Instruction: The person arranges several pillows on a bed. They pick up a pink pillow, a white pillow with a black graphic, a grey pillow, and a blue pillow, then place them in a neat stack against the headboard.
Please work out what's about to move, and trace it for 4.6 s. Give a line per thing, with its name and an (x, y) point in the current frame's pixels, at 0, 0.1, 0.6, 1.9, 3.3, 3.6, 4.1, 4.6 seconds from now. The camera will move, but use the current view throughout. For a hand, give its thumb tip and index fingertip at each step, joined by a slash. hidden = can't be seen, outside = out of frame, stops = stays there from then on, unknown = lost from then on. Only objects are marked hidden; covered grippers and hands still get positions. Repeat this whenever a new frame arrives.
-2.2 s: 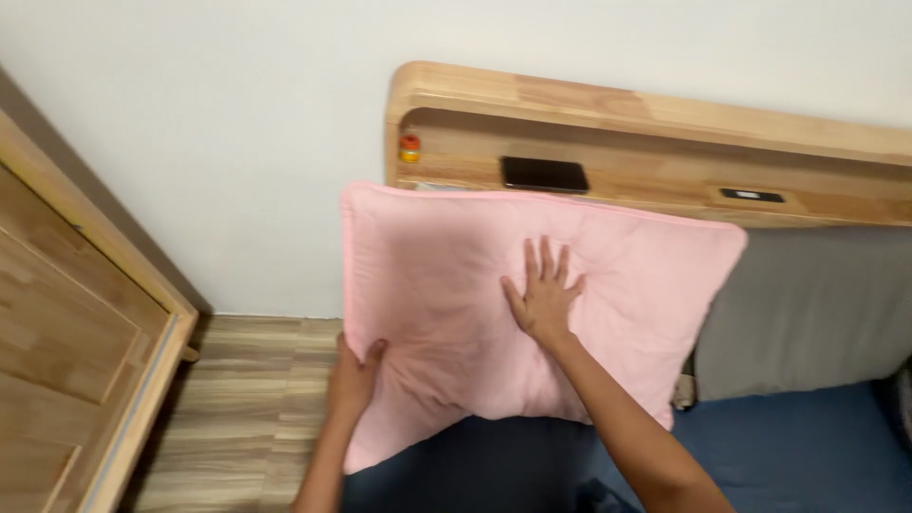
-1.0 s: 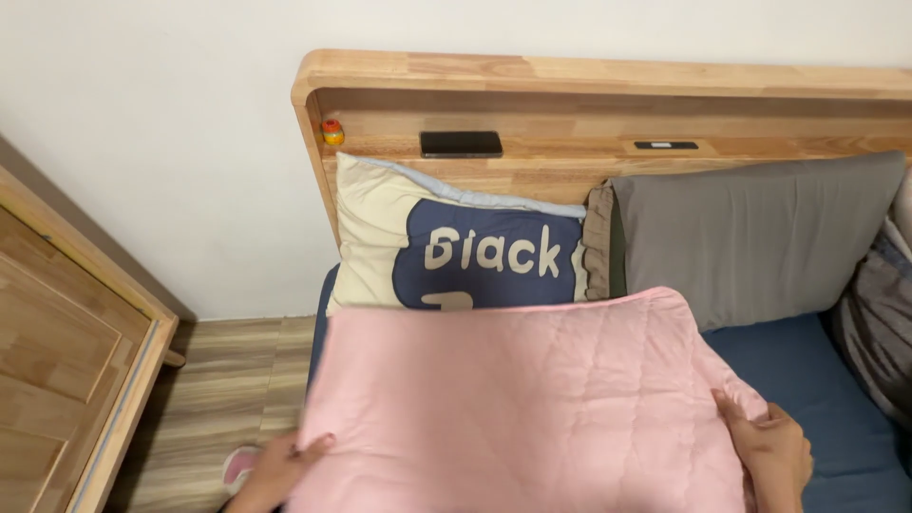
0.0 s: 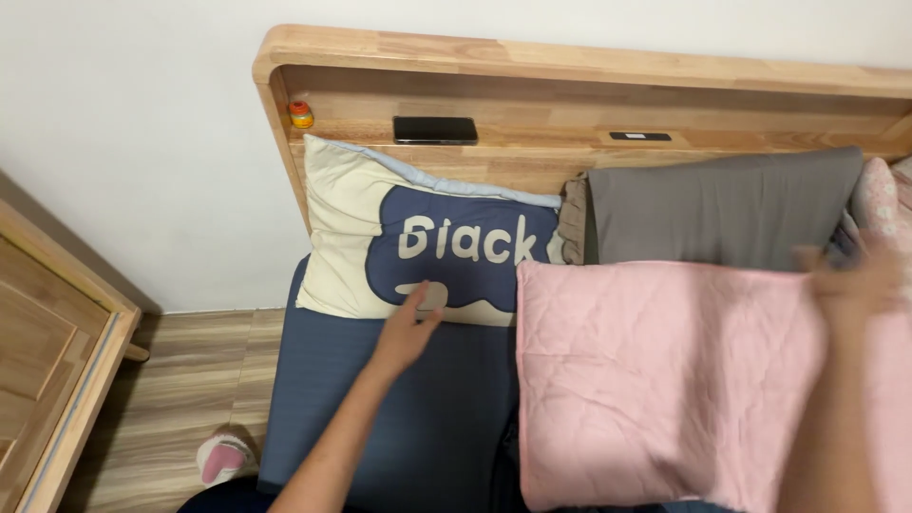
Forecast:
pink quilted pillow: (705, 388) (680, 353) stops
cream pillow with "Black" graphic and light blue back: (435, 245) (435, 245) (445, 249) (408, 373) (399, 362) (395, 361) (408, 364) (395, 369)
left hand: (442, 310)/(426, 282) (406, 309)/(390, 284) (336, 311)/(303, 297) (310, 446)/(282, 397) (235, 375)/(186, 350) (383, 298)/(376, 268) (267, 348)/(249, 353) (383, 369)/(381, 341)
right hand: (782, 241)/(837, 238) (614, 248)/(647, 227) (571, 342)/(587, 311) (481, 359)/(496, 330) (544, 261)/(560, 241) (383, 295)/(390, 256) (509, 320)/(523, 295) (396, 395)/(400, 354)

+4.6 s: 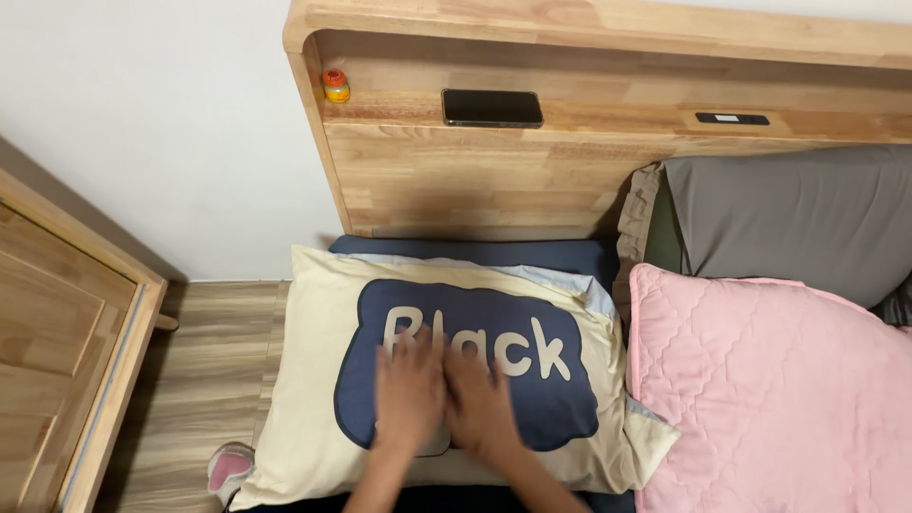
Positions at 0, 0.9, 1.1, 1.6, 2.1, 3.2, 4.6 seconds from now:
cream pillow with "Black" graphic and light blue back: (449, 378) (451, 365) (465, 356) (458, 353) (464, 349) (458, 349) (451, 347)
left hand: (433, 371)/(431, 342) (314, 374)/(301, 376) (314, 375)/(291, 356) (431, 323)/(415, 287) (346, 322)/(308, 320) (308, 323)/(301, 297) (450, 288)/(442, 263)
right hand: (445, 396)/(449, 353) (565, 322)/(579, 321) (600, 296)/(612, 283) (477, 304)/(490, 270) (563, 277)/(588, 273) (629, 293)/(631, 275) (441, 280)/(452, 246)

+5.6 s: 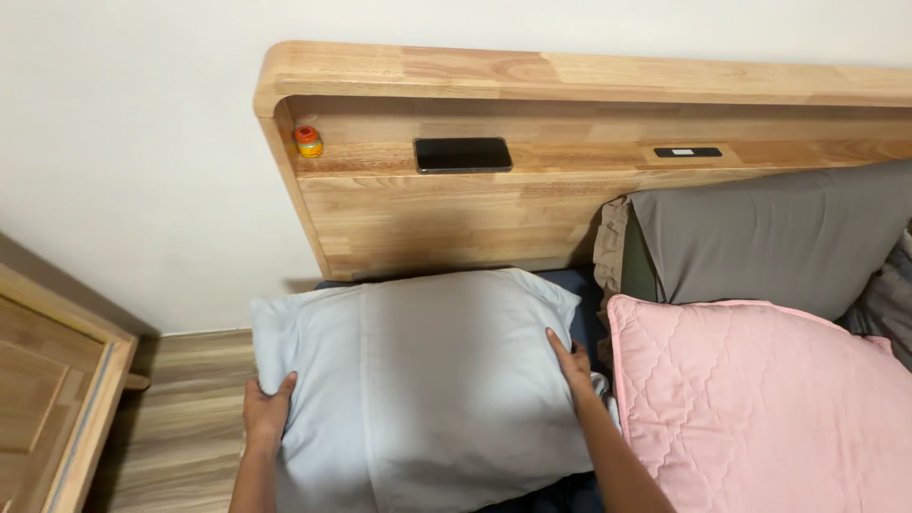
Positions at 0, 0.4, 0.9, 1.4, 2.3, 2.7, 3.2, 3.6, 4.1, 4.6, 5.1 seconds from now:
pink quilted pillow: (770, 420) (770, 420) (770, 420) (770, 420) (817, 477) outside outside (589, 499) (557, 391) (460, 375) (445, 341)
cream pillow with "Black" graphic and light blue back: (428, 392) (437, 289) (451, 353) (443, 360) (439, 367) (439, 367) (439, 367) (439, 367) hidden hidden hidden
left hand: (298, 365)/(276, 370) (257, 322)/(228, 289) (316, 371)/(309, 350) (396, 374)/(381, 339) (280, 433)/(276, 420) (373, 416)/(380, 398) (360, 380)/(385, 381) (430, 425)/(419, 405) (277, 350)/(263, 329) (423, 334)/(405, 290) (437, 292)/(420, 258)
right hand: (545, 326)/(567, 334) (634, 288)/(630, 258) (610, 308)/(607, 290) (504, 342)/(519, 311) (649, 410)/(681, 374) (688, 402)/(704, 378) (589, 390)/(590, 338) (763, 438)/(765, 479) (831, 331)/(831, 318) (549, 312)/(582, 278) (479, 280)/(495, 249)

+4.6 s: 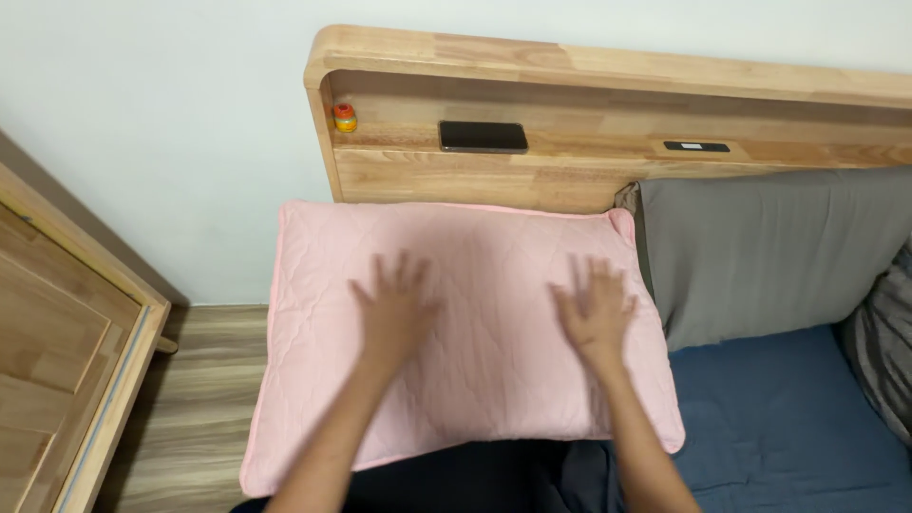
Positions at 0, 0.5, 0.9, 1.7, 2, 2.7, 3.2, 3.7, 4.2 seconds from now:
pink quilted pillow: (470, 331) (458, 302) (434, 288) (441, 331) (442, 353) (459, 367) (452, 376) (459, 395) (436, 368)
cream pillow with "Black" graphic and light blue back: hidden hidden hidden hidden hidden (496, 438) outside stops
left hand: (436, 309)/(421, 267) (451, 272)/(437, 239) (442, 268)/(430, 237) (427, 277)/(413, 242) (448, 350)/(437, 303) (464, 362)/(474, 318) (353, 376)/(309, 334) (289, 358)/(261, 348) (326, 364)/(332, 355)
right hand: (557, 298)/(591, 267) (491, 265)/(509, 237) (491, 257)/(508, 233) (488, 420)/(518, 393) (503, 405)/(485, 397) (485, 438)/(467, 424) (684, 423)/(676, 432) (666, 477)/(687, 476) (596, 369)/(586, 374)

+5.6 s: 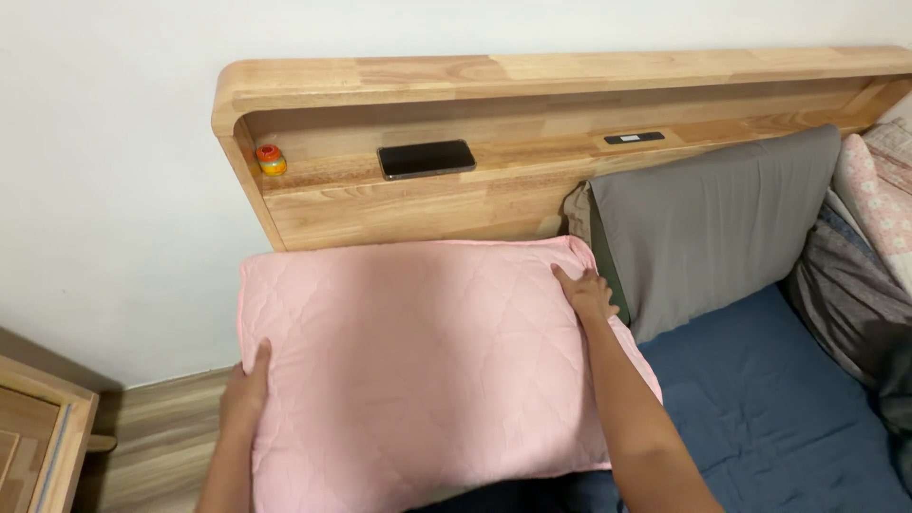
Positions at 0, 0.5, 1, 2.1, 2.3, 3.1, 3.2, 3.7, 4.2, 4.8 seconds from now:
pink quilted pillow: (435, 368) (430, 299) (443, 364) (436, 359) (437, 369) (447, 368) (442, 368) (437, 374) (431, 382) (428, 375)
left hand: (271, 337)/(242, 349) (215, 283)/(196, 246) (275, 442)/(275, 404) (232, 415)/(212, 401) (357, 325)/(341, 296) (313, 308)/(292, 294) (294, 327)/(269, 312) (289, 420)/(262, 389) (454, 387)/(453, 353) (270, 471)/(236, 432)
right hand: (551, 271)/(584, 275) (692, 211)/(692, 223) (673, 355)/(642, 349) (627, 328)/(647, 324) (510, 288)/(521, 264) (525, 263)/(546, 256) (542, 266)/(561, 260) (571, 332)/(594, 308) (459, 399)/(484, 358) (624, 381)/(623, 385)

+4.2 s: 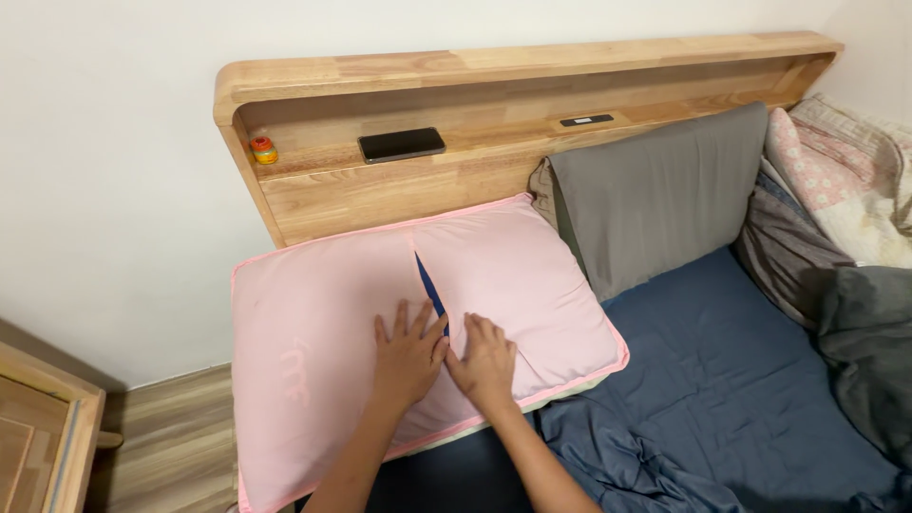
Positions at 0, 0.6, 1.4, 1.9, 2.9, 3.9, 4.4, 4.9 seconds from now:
pink quilted pillow: (420, 339) (419, 337) (426, 337) (430, 336) (439, 341) (427, 334) stops
left hand: (441, 341)/(439, 312) (282, 420)/(250, 390) (288, 383)/(278, 352) (323, 383)/(303, 353) (347, 266)/(331, 255) (300, 364)/(285, 331) (383, 358)/(368, 324) (326, 483)/(273, 416)
right hand: (447, 352)/(467, 316) (594, 334)/(596, 342) (543, 311)/(555, 294) (486, 328)/(486, 297) (461, 248)/(471, 235) (575, 292)/(595, 274) (535, 304)/(551, 276) (574, 387)/(596, 333)

